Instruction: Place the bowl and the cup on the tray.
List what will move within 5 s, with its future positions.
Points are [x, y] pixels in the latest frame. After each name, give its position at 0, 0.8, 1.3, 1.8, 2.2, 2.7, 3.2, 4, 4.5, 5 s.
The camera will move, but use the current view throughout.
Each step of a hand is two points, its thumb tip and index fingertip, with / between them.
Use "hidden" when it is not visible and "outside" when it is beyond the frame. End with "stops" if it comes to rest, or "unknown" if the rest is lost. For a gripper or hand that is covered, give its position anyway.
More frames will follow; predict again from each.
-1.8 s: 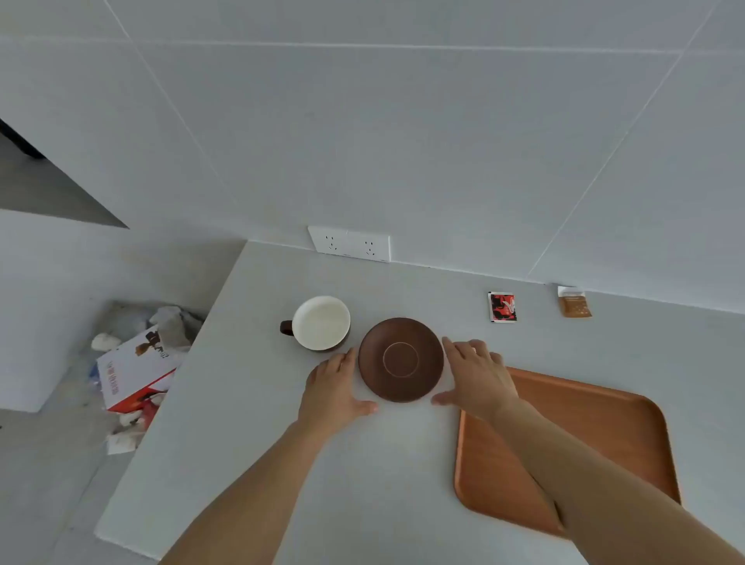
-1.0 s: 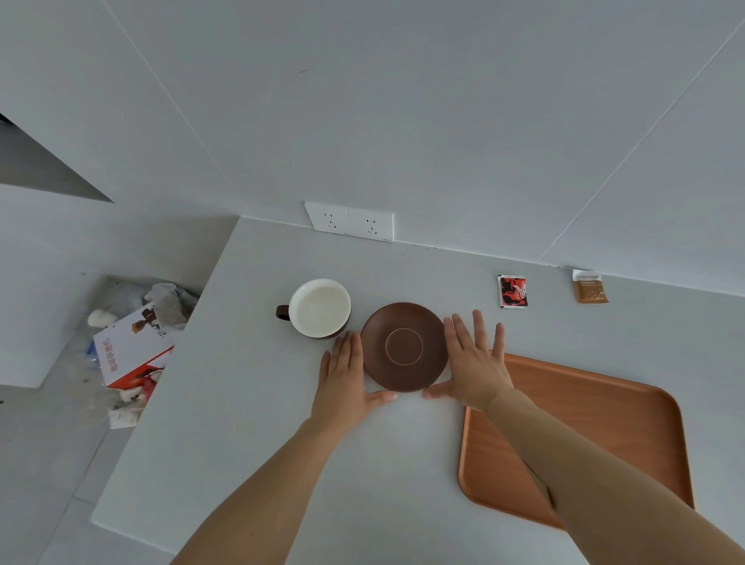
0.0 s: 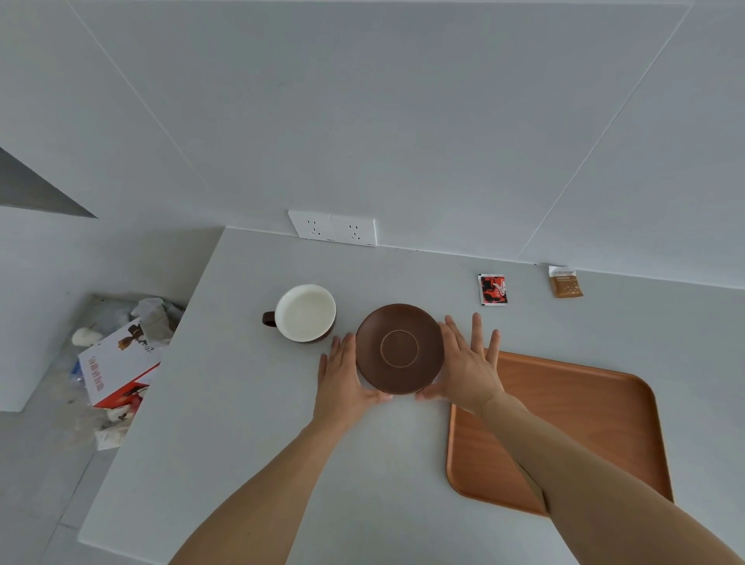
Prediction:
brown saucer: [399, 348] [500, 408] [503, 421] [503, 422] [503, 431] stops
brown cup with white interior: [305, 313] [305, 313] [305, 313] [305, 313] [305, 313] [305, 313] [305, 313] [330, 314] [475, 380] [522, 411]
left hand: [392, 390]/[349, 331] [479, 453]/[451, 367] [483, 466]/[452, 381] [482, 468]/[454, 384] [465, 458]/[437, 393] [332, 427]/[328, 408] [269, 331]/[264, 315] [291, 328]/[287, 345] [428, 371]/[414, 385] [474, 396]/[458, 409]
right hand: [414, 393]/[439, 320] [500, 466]/[554, 392] [507, 477]/[556, 406] [506, 480]/[558, 410] [507, 476]/[554, 405] [393, 443]/[409, 391] [346, 415]/[365, 372] [347, 414]/[365, 373] [347, 413]/[368, 374] [351, 413]/[369, 381]

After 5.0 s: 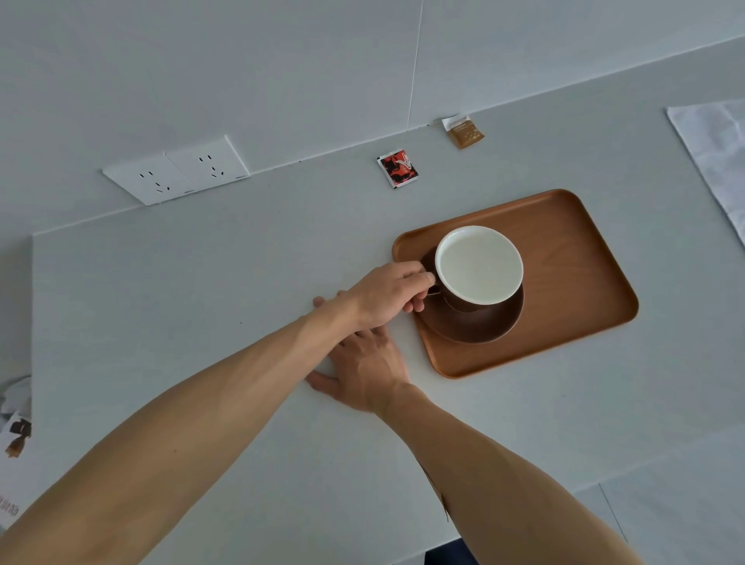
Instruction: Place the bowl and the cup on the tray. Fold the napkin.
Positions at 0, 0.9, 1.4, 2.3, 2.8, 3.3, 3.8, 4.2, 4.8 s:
left hand: [428, 276]/[418, 297] [436, 282]/[428, 303] [435, 285]/[428, 299] [564, 407]/[536, 393] outside outside outside outside outside
right hand: [308, 365]/[314, 323] [309, 367]/[314, 325] [311, 368]/[315, 319] [652, 414]/[635, 385] outside outside outside outside outside

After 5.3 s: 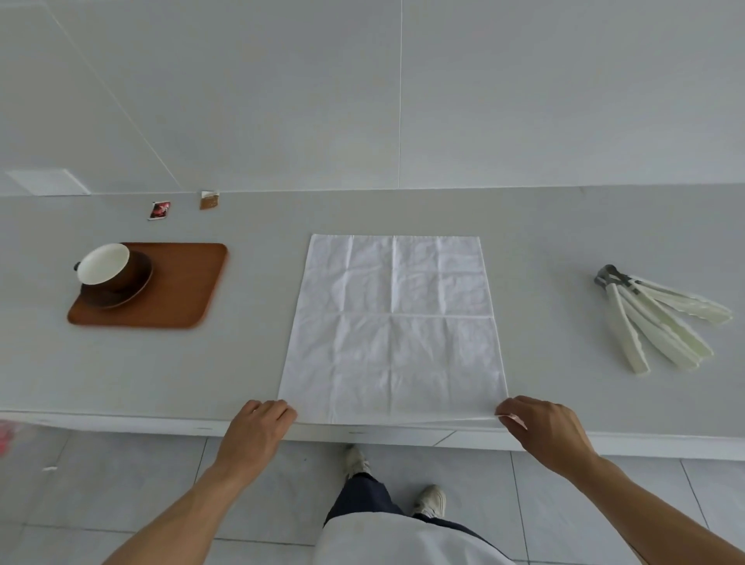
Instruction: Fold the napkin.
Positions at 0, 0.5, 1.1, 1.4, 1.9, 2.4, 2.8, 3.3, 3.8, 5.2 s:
white cloth napkin: [393, 324] [394, 325] [393, 298] [393, 293] [395, 295] [394, 291] [389, 277] [389, 277] [389, 277] [406, 273]
left hand: [260, 441]/[284, 428] [285, 400]/[290, 403] [296, 257]/[298, 258] [306, 234]/[308, 235] [313, 233]/[310, 239] [311, 235]/[307, 240] [350, 256]/[349, 244] [358, 299]/[352, 276] [320, 286]/[311, 269] [372, 230]/[364, 233]
right hand: [504, 418]/[501, 418] [501, 404]/[498, 406] [489, 263]/[484, 260] [478, 238]/[475, 238] [478, 239]/[476, 241] [477, 243]/[479, 243] [424, 263]/[429, 250] [424, 297]/[448, 277] [451, 301]/[474, 278] [492, 312]/[496, 289]

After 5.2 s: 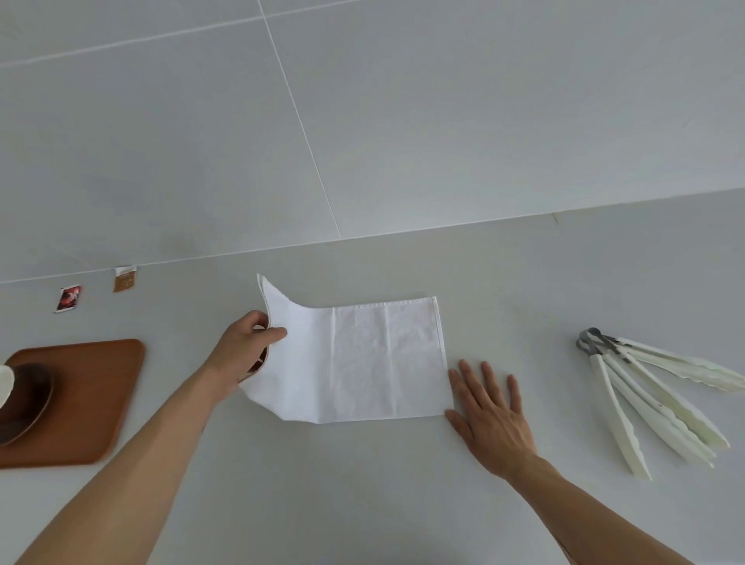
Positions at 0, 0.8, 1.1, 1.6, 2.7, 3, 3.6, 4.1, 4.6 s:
white cloth napkin: [349, 359] [381, 355] [381, 355] [392, 358] [392, 358] [392, 358] [390, 359] [387, 382] [390, 389]
left hand: [288, 331]/[282, 333] [433, 341]/[429, 349] [443, 336]/[439, 350] [378, 359]/[380, 341] [375, 333]/[359, 301] [361, 319]/[356, 291] [341, 307]/[345, 303] [331, 379]/[333, 374] [336, 420]/[335, 414]
right hand: [453, 408]/[458, 369] [461, 408]/[462, 372] [461, 409]/[461, 373] [445, 379]/[450, 348] [407, 329]/[419, 296] [412, 318]/[417, 291] [432, 308]/[424, 301] [440, 385]/[436, 379] [437, 428]/[437, 416]

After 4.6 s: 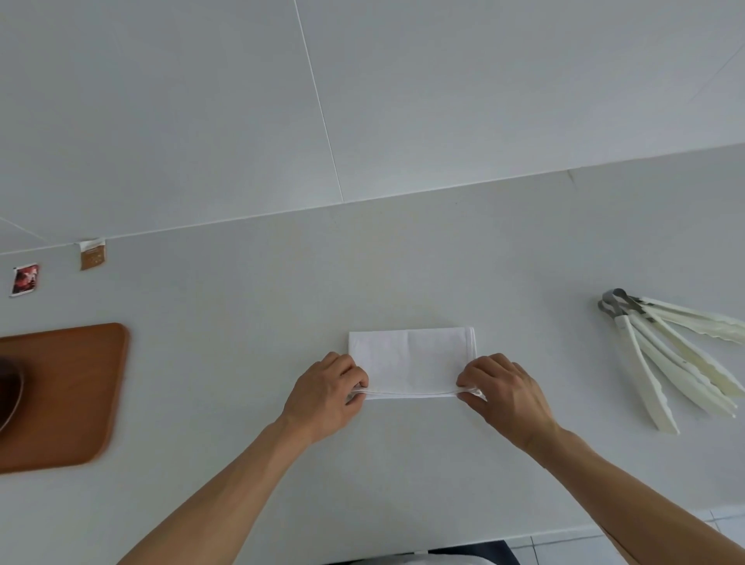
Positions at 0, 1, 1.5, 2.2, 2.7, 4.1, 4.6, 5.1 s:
white cloth napkin: [412, 362] [411, 367] [411, 367] [415, 372] [453, 367] [467, 365] stops
left hand: [359, 398]/[358, 391] [402, 363]/[393, 333] [387, 368]/[367, 331] [373, 365]/[357, 362] [420, 357]/[403, 346] [451, 326]/[447, 327] [447, 359]/[435, 327] [445, 366]/[428, 334]
right hand: [466, 399]/[467, 387] [417, 365]/[419, 330] [442, 355]/[447, 318] [462, 373]/[474, 330] [478, 382]/[491, 341] [496, 395]/[487, 360] [469, 364]/[467, 326] [452, 358]/[449, 325]

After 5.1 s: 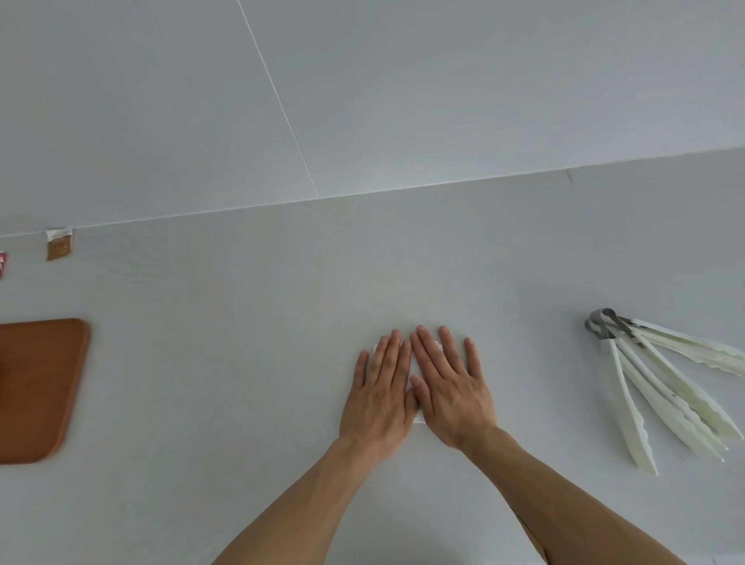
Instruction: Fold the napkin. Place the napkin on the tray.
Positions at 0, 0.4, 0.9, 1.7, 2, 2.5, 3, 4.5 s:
white cloth napkin: [416, 402] [416, 402] [413, 401] outside outside outside outside outside
left hand: [410, 383]/[397, 346] [399, 391]/[382, 346] [389, 381]/[381, 346] outside outside outside outside [4, 437]/[13, 392]
right hand: [418, 376]/[419, 339] [428, 381]/[431, 339] [432, 383]/[432, 346] outside/[89, 540] outside outside outside/[4, 404] [14, 435]/[34, 384]

